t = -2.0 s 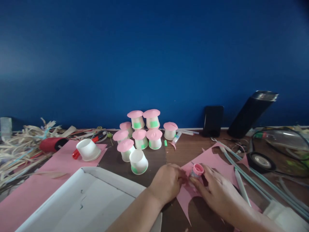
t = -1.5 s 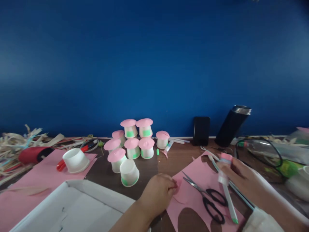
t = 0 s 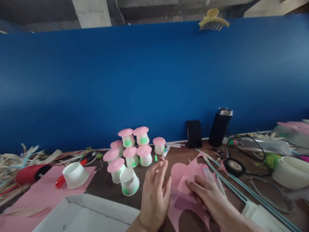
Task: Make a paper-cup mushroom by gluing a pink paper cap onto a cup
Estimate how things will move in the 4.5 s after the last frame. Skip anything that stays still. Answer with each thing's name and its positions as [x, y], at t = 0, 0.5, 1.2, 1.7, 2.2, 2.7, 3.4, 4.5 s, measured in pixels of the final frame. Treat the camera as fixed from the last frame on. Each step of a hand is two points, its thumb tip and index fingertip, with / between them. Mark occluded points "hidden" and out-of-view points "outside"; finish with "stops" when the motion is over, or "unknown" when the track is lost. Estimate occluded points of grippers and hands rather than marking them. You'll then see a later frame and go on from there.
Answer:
left hand: [167, 178]/[166, 161] [175, 179]/[176, 187] [177, 180]/[177, 189] [178, 181]/[178, 190] [177, 180]/[176, 191] [179, 181]/[181, 191] [180, 184]/[180, 193] [184, 187]/[185, 193]
right hand: [185, 180]/[192, 192] [184, 180]/[194, 192] [184, 179]/[195, 191] [184, 179]/[193, 191] [183, 179]/[193, 190] [180, 181]/[185, 192] [180, 181]/[188, 192] [182, 182]/[182, 185]

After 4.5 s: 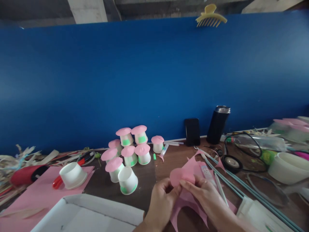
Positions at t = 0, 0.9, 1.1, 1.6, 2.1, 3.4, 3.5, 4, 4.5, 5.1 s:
pink paper circle with a slit: [182, 177] [182, 180] [177, 176] [175, 172] [179, 172] [190, 197] [195, 200] [190, 199] [186, 194] [186, 191]
left hand: [182, 185]/[183, 190] [184, 189]/[186, 186] [179, 183]/[181, 182] [175, 179]/[178, 180] [179, 183]/[179, 184] [178, 199]/[180, 193] [179, 201]/[182, 196] [170, 187]/[179, 184] [179, 184]/[176, 192] [180, 186]/[179, 191]
right hand: [180, 180]/[181, 182] [181, 177]/[183, 184] [183, 175]/[185, 186] [179, 183]/[177, 183] [180, 182]/[178, 180] [192, 174]/[181, 183] [194, 176]/[183, 180] [187, 190]/[180, 176] [185, 182]/[181, 174] [185, 181]/[183, 184]

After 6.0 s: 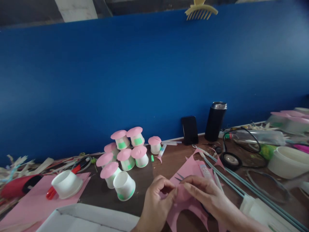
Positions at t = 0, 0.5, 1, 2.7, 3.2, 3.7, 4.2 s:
pink paper circle with a slit: [182, 193] [186, 190] [187, 192] [174, 182] [174, 182] [174, 181] [174, 186]
pink and white glue stick: [205, 171] [205, 171] [205, 171] [205, 171] [203, 174] [192, 186] [185, 190]
left hand: [178, 188]/[176, 194] [177, 190]/[178, 193] [180, 192]/[180, 202] [173, 183]/[169, 187] [174, 184]/[170, 187] [171, 182]/[168, 187] [169, 192]/[170, 189]
right hand: [184, 184]/[181, 190] [184, 177]/[187, 188] [186, 177]/[186, 184] [219, 175]/[216, 178] [201, 173]/[201, 164] [189, 184]/[188, 191] [182, 187]/[185, 196]

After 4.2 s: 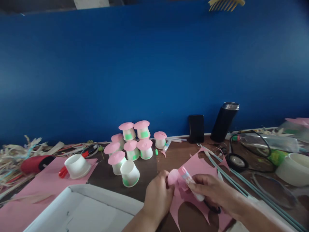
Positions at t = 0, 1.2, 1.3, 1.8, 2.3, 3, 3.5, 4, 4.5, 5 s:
pink paper circle with a slit: [178, 179] [180, 188] stops
pink and white glue stick: [191, 183] [184, 178] [184, 180] [183, 185] [180, 186] [179, 185] [180, 186] [185, 179] [175, 183] [182, 182]
left hand: [172, 184]/[174, 182] [173, 179]/[172, 188] stops
right hand: [187, 180]/[188, 190] [184, 185]/[183, 182] [184, 188]/[183, 187] [185, 191]/[182, 188] [182, 190]/[181, 187] [184, 191]/[183, 188] [185, 190]/[184, 191] [186, 186]/[191, 191] [180, 189]/[180, 190] [184, 188]/[190, 193]

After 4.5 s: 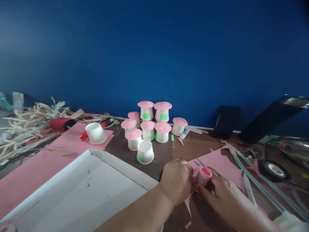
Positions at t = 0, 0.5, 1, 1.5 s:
pink and white glue stick: [203, 177] [217, 178] [208, 184] [220, 177]
right hand: [198, 180]/[197, 181] [205, 181]/[209, 188] [201, 183]/[200, 182] [208, 179]/[208, 180]

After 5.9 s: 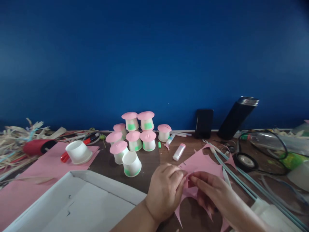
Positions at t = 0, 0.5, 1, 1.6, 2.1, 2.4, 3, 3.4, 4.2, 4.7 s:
pink paper circle with a slit: [189, 180] [193, 177] [189, 174] [189, 174] [180, 168] [183, 166] [186, 165] [186, 167] [188, 170] [185, 169]
left hand: [185, 178]/[189, 175] [187, 181]/[192, 172] [184, 175]/[176, 159] [181, 176]/[178, 160] [175, 169]/[169, 157] [182, 168]/[179, 166] [187, 173]/[188, 179] [188, 175]/[188, 181] [191, 179]/[188, 185] [189, 176]/[186, 182]
right hand: [188, 176]/[188, 183] [188, 179]/[187, 184] [192, 185]/[192, 187] unknown

